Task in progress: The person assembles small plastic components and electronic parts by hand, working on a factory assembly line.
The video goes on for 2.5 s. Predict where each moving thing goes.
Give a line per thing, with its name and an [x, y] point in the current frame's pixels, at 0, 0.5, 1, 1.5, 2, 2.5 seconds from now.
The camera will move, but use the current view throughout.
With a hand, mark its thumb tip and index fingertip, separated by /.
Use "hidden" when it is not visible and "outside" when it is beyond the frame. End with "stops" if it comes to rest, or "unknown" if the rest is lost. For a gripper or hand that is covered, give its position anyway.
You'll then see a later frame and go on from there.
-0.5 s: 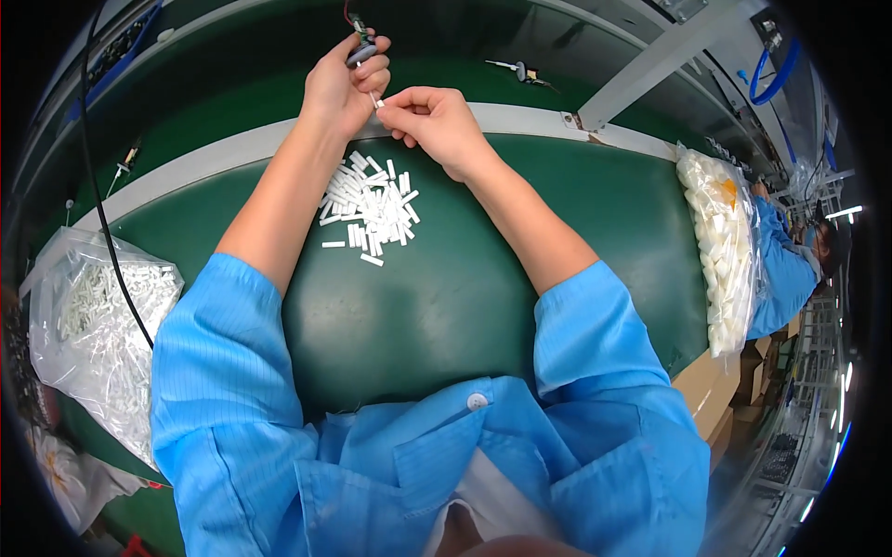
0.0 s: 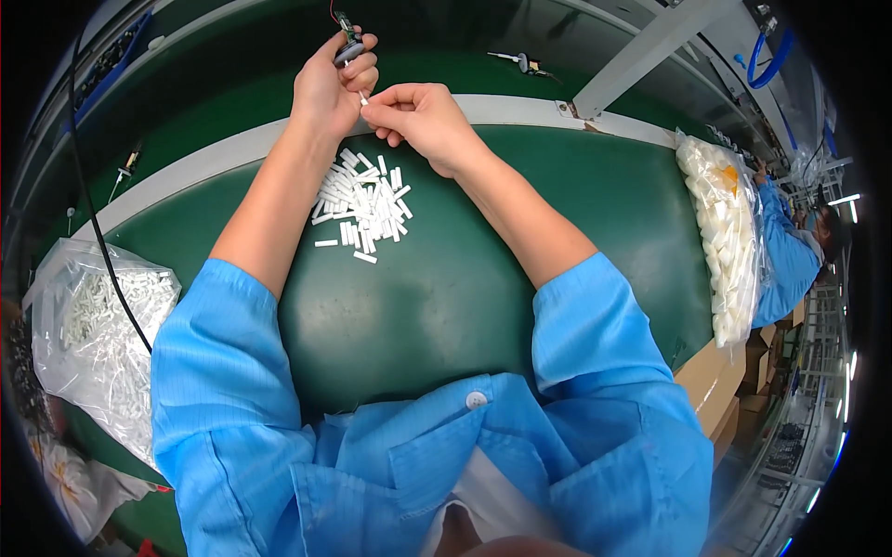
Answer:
small motor assembly with yellow coil and wires: [348, 47] [363, 52] [384, 36] [375, 70] stops
small motor assembly with yellow coil and wires: [128, 164] [128, 164] [128, 164] [210, 86] [287, 39] [367, 72]
small white plastic sleeve: [364, 100] [383, 64] [365, 65] [348, 67] stops
left hand: [342, 35]/[355, 34] [358, 43]/[382, 42] [377, 34]/[377, 34] [185, 90]/[181, 87] [262, 36]/[270, 36] [327, 69]/[341, 67]
right hand: [363, 113]/[365, 117] [396, 74]/[398, 72] [390, 105]/[393, 95] [388, 159]/[368, 156] [373, 167]/[355, 167] [347, 157]/[348, 149]

